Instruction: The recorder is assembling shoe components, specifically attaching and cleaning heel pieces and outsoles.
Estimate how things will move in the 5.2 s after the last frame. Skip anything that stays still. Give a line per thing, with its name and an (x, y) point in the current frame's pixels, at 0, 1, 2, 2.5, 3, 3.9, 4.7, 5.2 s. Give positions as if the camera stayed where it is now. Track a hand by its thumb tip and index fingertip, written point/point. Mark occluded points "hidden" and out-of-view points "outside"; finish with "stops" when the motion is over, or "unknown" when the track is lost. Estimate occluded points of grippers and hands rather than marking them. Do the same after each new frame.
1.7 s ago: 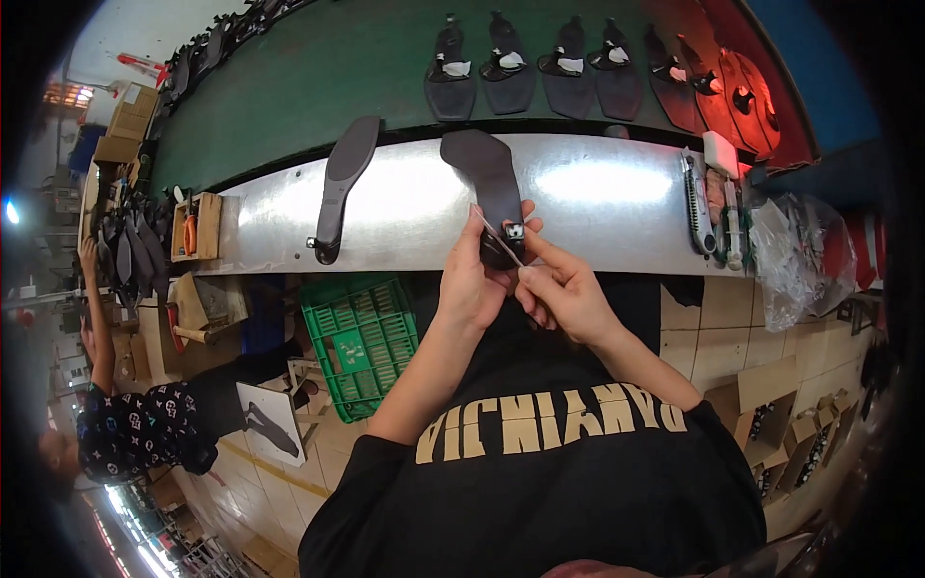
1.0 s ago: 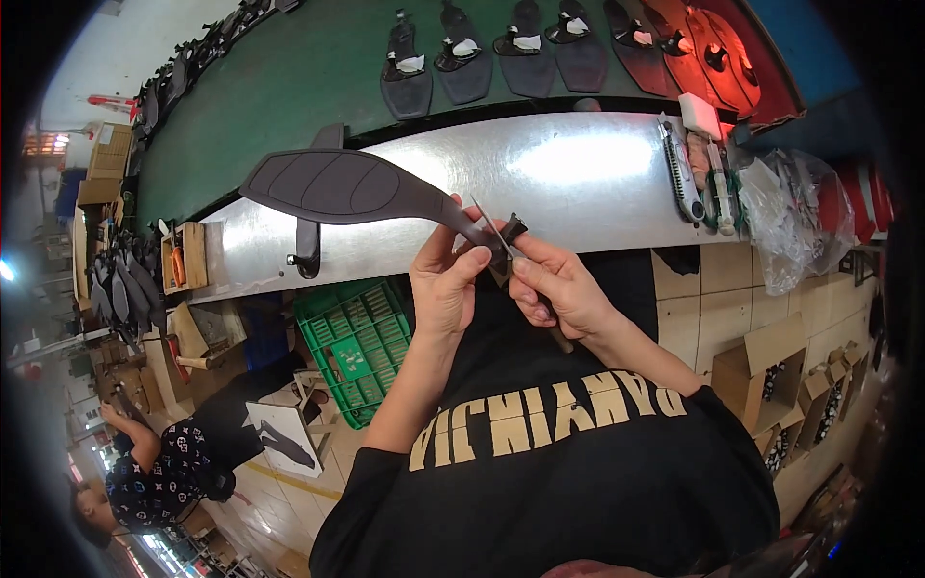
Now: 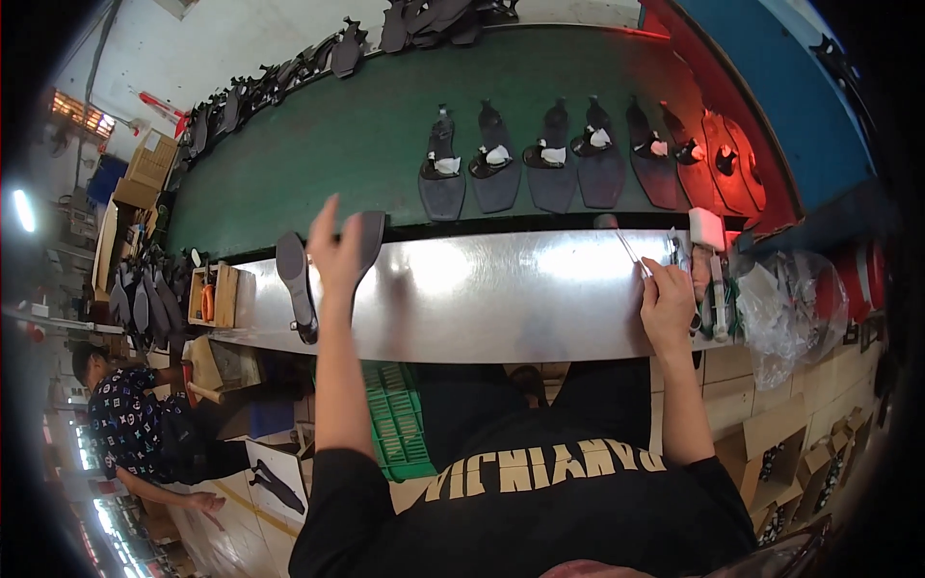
black outsole: (441, 172) (580, 317) (552, 361) (553, 362) (550, 363) (562, 378) stops
black heel piece: (439, 165) (499, 342) (497, 354) (494, 355) (496, 356) (510, 364) stops
left hand: (354, 217)/(337, 199) (489, 340)/(494, 313) (488, 360)/(490, 327) (483, 359)/(483, 326) (487, 362)/(488, 328) (487, 383)/(499, 348) (498, 374)/(519, 333) (502, 373)/(515, 336)
right hand: (651, 280)/(647, 261) (585, 334)/(590, 294) (541, 387)/(538, 345) (543, 388)/(540, 346) (542, 388)/(537, 347) (545, 387)/(536, 350) (540, 380)/(534, 369) (536, 396)/(533, 382)

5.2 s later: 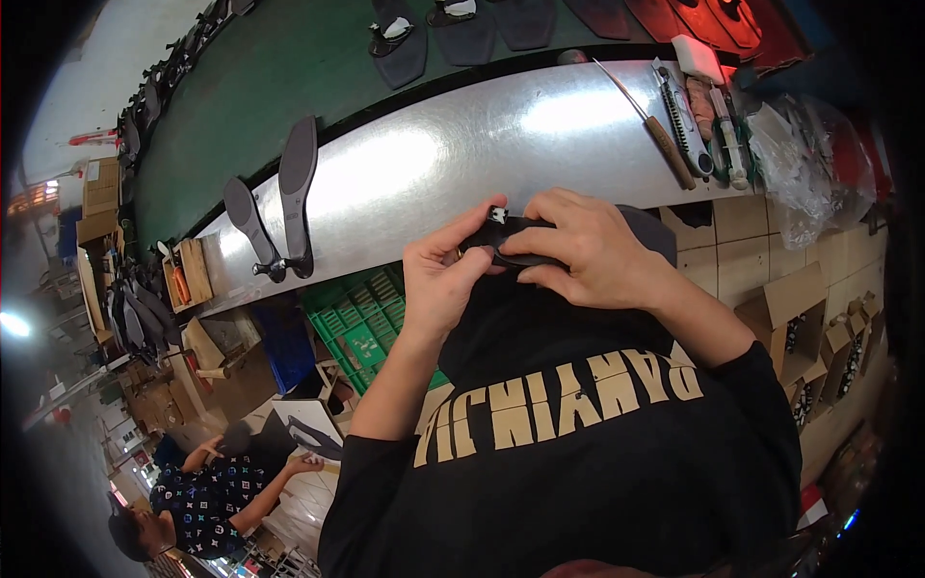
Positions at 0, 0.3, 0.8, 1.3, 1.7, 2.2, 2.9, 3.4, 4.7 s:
wooden-handled metal tool: (650, 124) (650, 124) (650, 124) (650, 124) (650, 124) (640, 151) (520, 249) (512, 262) (597, 137)
black outsole: (571, 243) (566, 247) (564, 247) (561, 254) (561, 248) (488, 150) (522, 166) (526, 181) (259, 188)
black heel piece: (493, 236) (495, 237) (484, 241) (477, 258) (474, 259) (444, 240) (473, 243) (444, 259) (271, 250)
left hand: (485, 251)/(490, 201) (487, 249)/(493, 204) (461, 227)/(454, 178) (491, 243)/(499, 229) (497, 242)/(490, 241) (427, 225)/(443, 204) (426, 207)/(465, 206) (356, 255)/(452, 232) (210, 271)/(227, 261)
right hand: (531, 272)/(524, 254) (529, 279)/(528, 258) (533, 268)/(524, 246) (533, 257)/(531, 225) (526, 250)/(526, 237) (630, 145)/(623, 114) (525, 260)/(511, 219) (515, 266)/(502, 258) (606, 150)/(593, 133)

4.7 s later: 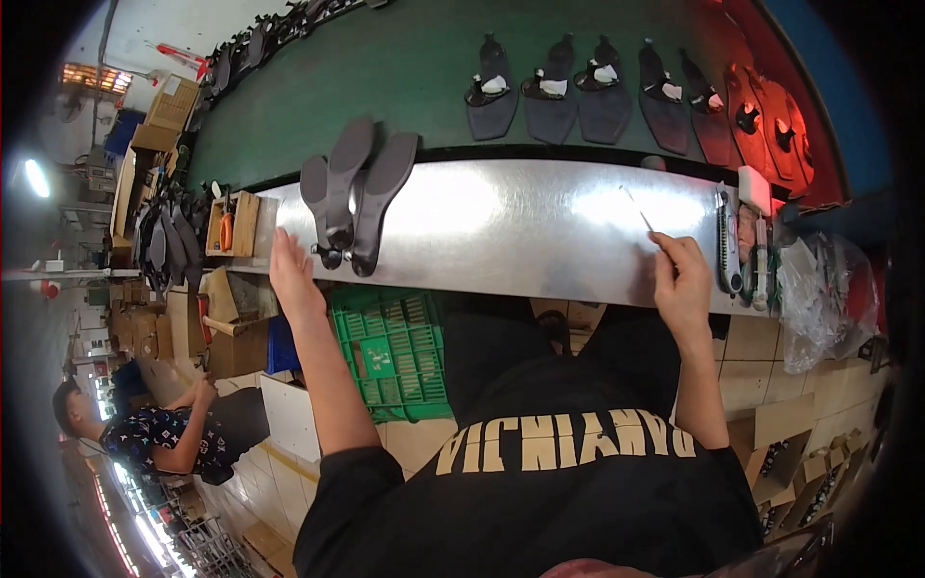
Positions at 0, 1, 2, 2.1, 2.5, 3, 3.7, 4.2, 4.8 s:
wooden-handled metal tool: (658, 243) (696, 251) stops
black outsole: (491, 95) (536, 133) (585, 318) (585, 319) (584, 321) (586, 324) (614, 338) (609, 331) (599, 331)
black heel piece: (487, 88) (511, 126) (525, 298) (525, 298) (524, 300) (523, 305) (534, 320) (539, 309) (533, 307)
left hand: (277, 232)/(291, 231) (510, 141)/(503, 120) (517, 311)/(520, 273) (518, 312)/(521, 274) (518, 312)/(521, 276) (518, 322)/(521, 284) (512, 335)/(535, 310) (524, 316)/(543, 281) (528, 317)/(539, 280)
right hand: (661, 255)/(655, 238) (656, 252)/(653, 232) (591, 348)/(590, 304) (593, 349)/(590, 305) (593, 347)/(587, 304) (596, 350)/(583, 308) (583, 353)/(575, 314) (581, 338)/(574, 324) (564, 352)/(567, 333)

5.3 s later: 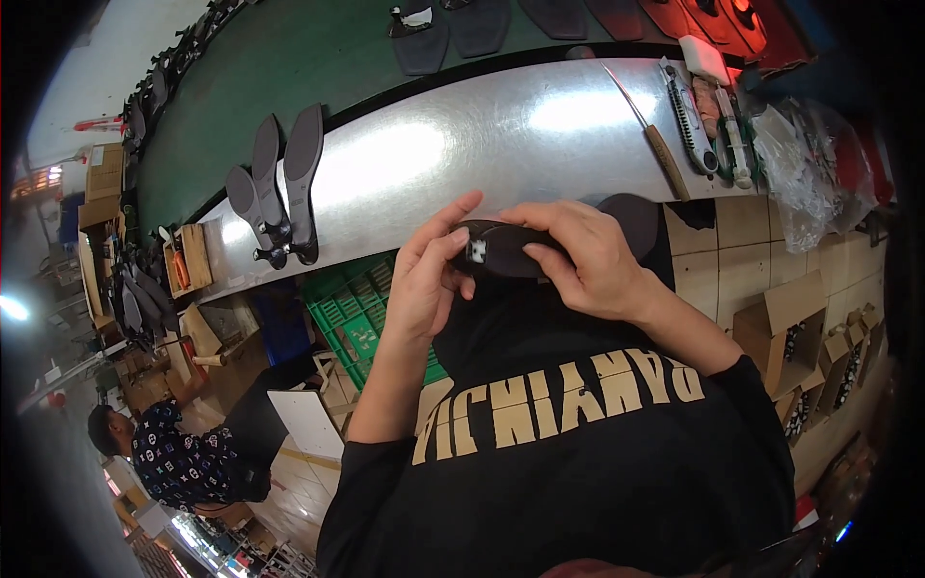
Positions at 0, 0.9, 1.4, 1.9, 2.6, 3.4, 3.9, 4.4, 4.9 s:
wooden-handled metal tool: (650, 131) (650, 131) (627, 139) (528, 237) (521, 252) (483, 286) (576, 159) (637, 115) (635, 95)
black outsole: (564, 243) (561, 258) (467, 147) (502, 138) (534, 151) (411, 125) (253, 198) (247, 206) (247, 206)
black heel piece: (476, 249) (474, 272) (435, 240) (469, 249) (449, 256) (448, 236) (246, 258) (250, 268) (250, 268)
black outsole: (419, 32) (419, 32) (419, 32) (419, 32) (419, 32) (419, 32) (419, 32) (419, 32) (385, 3)
black heel piece: (409, 22) (409, 22) (409, 22) (409, 22) (409, 22) (409, 22) (409, 22) (409, 22) (369, 1)
left hand: (455, 232)/(471, 196) (485, 252)/(491, 242) (422, 220)/(436, 202) (449, 206)/(472, 208) (374, 226)/(452, 229) (385, 193)/(430, 194) (208, 251)/(229, 242) (357, 58)/(331, 54) (389, 39)/(373, 32)
right hand: (526, 260)/(522, 238) (521, 260)/(531, 254) (624, 145)/(617, 120) (528, 252)/(502, 212) (523, 258)/(511, 255) (500, 295)/(491, 290) (584, 166)/(576, 168) (647, 128)/(642, 105) (638, 131)/(633, 91)

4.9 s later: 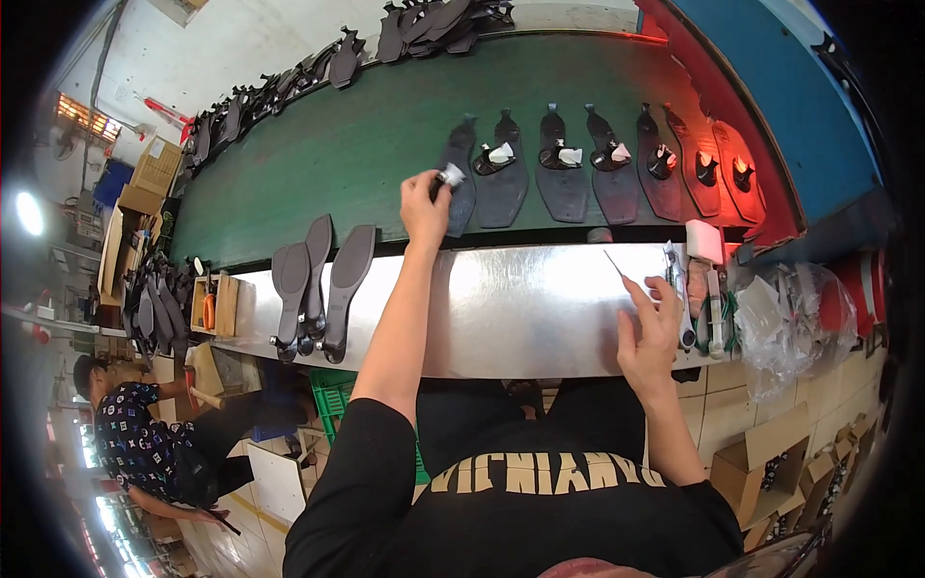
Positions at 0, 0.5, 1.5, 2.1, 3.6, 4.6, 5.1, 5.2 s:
wooden-handled metal tool: (632, 289) (643, 309) stops
black outsole: (457, 182) (561, 352) (525, 397) (523, 399) (554, 416) (549, 410) stops
black heel piece: (445, 179) (491, 355) (467, 384) (467, 384) (486, 402) stops
left hand: (448, 185)/(436, 174) (483, 356)/(486, 330) (458, 381)/(464, 351) (459, 384)/(464, 353) (465, 409)/(484, 383) (470, 395)/(487, 363) (479, 399)/(492, 369) (479, 398)/(493, 369)
right hand: (629, 316)/(631, 284) (560, 359)/(547, 313) (526, 410)/(518, 372) (524, 411)/(516, 374) (522, 421)/(510, 389) (517, 410)/(510, 403) (513, 428)/(501, 411) (510, 430)/(503, 412)

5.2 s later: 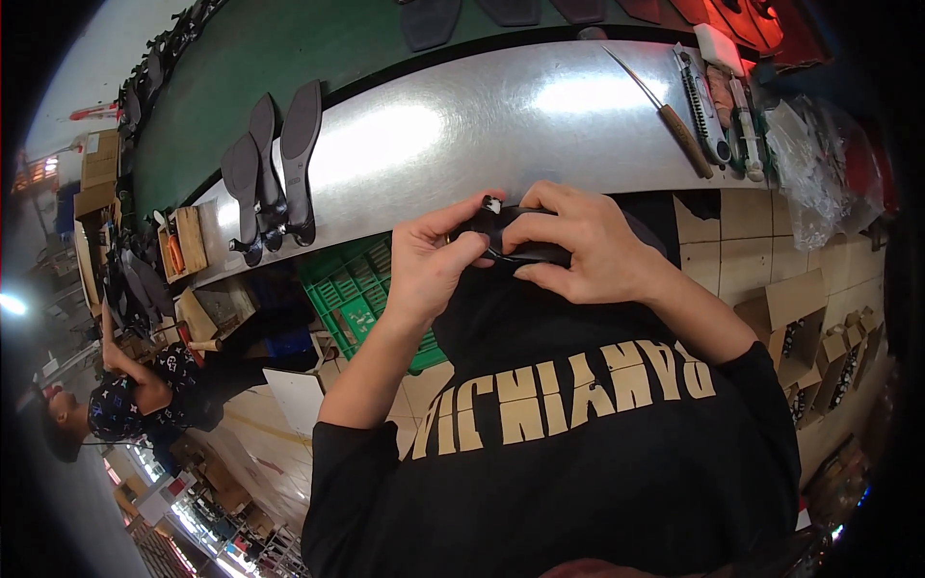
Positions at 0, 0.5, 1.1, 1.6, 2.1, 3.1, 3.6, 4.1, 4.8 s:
wooden-handled metal tool: (666, 111) (666, 111) (666, 111) (666, 111) (666, 111) (634, 133) (521, 214) (516, 239) (504, 246)
black outsole: (571, 237) (557, 238) (567, 239) (577, 249) (566, 260) (466, 129) (521, 126) (533, 167) (388, 109)
black heel piece: (487, 227) (481, 231) (485, 243) (491, 251) (480, 266) (427, 225) (472, 234) (456, 240) (454, 237)
left hand: (482, 236)/(493, 195) (479, 240)/(493, 199) (472, 228)/(501, 211) (500, 241)/(510, 231) (488, 247)/(496, 245) (409, 204)/(424, 183) (452, 194)/(471, 191) (385, 216)/(458, 209) (384, 197)/(443, 195)
right hand: (531, 271)/(517, 246) (523, 266)/(521, 249) (532, 245)/(550, 230) (529, 253)/(549, 244) (525, 258)/(545, 244) (632, 126)/(625, 105) (527, 221)/(504, 194) (517, 239)/(493, 227) (511, 258)/(507, 253)

